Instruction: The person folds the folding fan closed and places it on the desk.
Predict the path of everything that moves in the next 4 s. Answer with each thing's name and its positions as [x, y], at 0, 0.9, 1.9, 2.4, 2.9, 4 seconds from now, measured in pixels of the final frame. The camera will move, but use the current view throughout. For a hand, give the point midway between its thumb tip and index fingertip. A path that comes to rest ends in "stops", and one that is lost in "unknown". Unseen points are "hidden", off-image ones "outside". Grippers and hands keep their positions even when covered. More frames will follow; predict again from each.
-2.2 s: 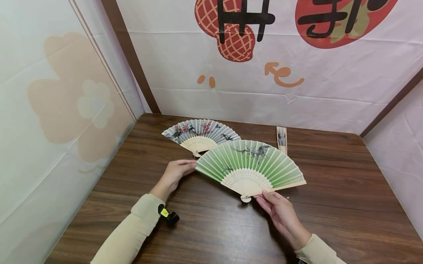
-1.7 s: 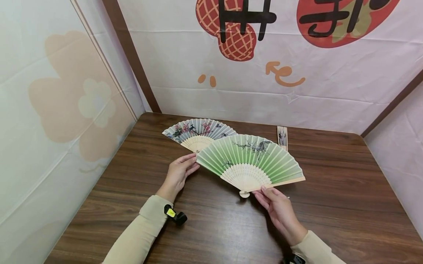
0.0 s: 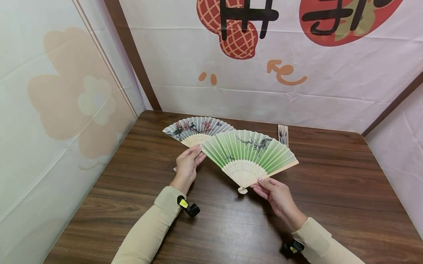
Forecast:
green folding fan: [247, 158] [246, 159] [246, 161] [245, 162] [243, 164] [243, 167]

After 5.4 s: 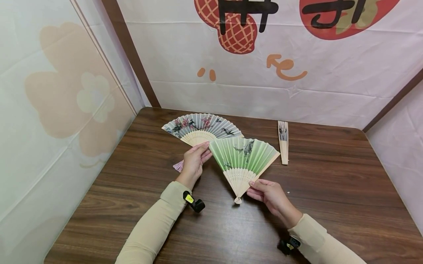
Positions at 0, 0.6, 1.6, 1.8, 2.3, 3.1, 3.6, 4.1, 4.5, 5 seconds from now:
right hand: [243, 184] [241, 184] [238, 185] [238, 186] [237, 186] [237, 184] [235, 185] stops

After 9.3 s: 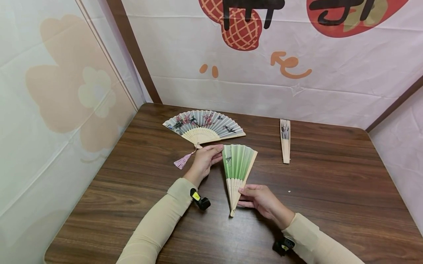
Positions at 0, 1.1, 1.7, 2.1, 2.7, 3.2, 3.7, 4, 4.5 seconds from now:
left hand: [214, 146] [216, 147] [218, 148] [218, 148] [219, 149] [220, 149] [221, 149] stops

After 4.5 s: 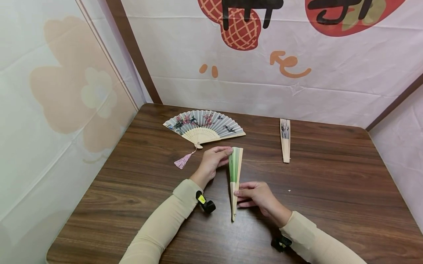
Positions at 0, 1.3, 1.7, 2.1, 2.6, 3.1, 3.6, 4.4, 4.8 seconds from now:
green folding fan: [235, 180] [232, 180] [231, 177] [240, 165] [251, 140] stops
left hand: [223, 149] [220, 147] [217, 146] [229, 155] [236, 155] [239, 148] stops
right hand: [226, 191] [225, 191] [225, 193] [231, 179] [241, 153] stops

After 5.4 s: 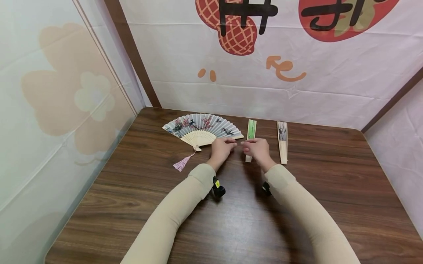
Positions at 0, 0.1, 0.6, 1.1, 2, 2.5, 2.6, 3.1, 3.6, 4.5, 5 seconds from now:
gray floral folding fan with pink tassel: [200, 130] [200, 130] [200, 130] [200, 130] [202, 130] [202, 131] [202, 130] [202, 132] [202, 132] [204, 133] [209, 137]
left hand: [228, 143] [224, 140] [202, 130] [177, 123] [154, 126] [155, 126] [155, 126] [154, 128] [150, 129] [152, 129] [157, 128]
right hand: [234, 142] [229, 142] [213, 144] [206, 144] [203, 143] [203, 141] [203, 141] [202, 142] [203, 143] [208, 148] [213, 154]

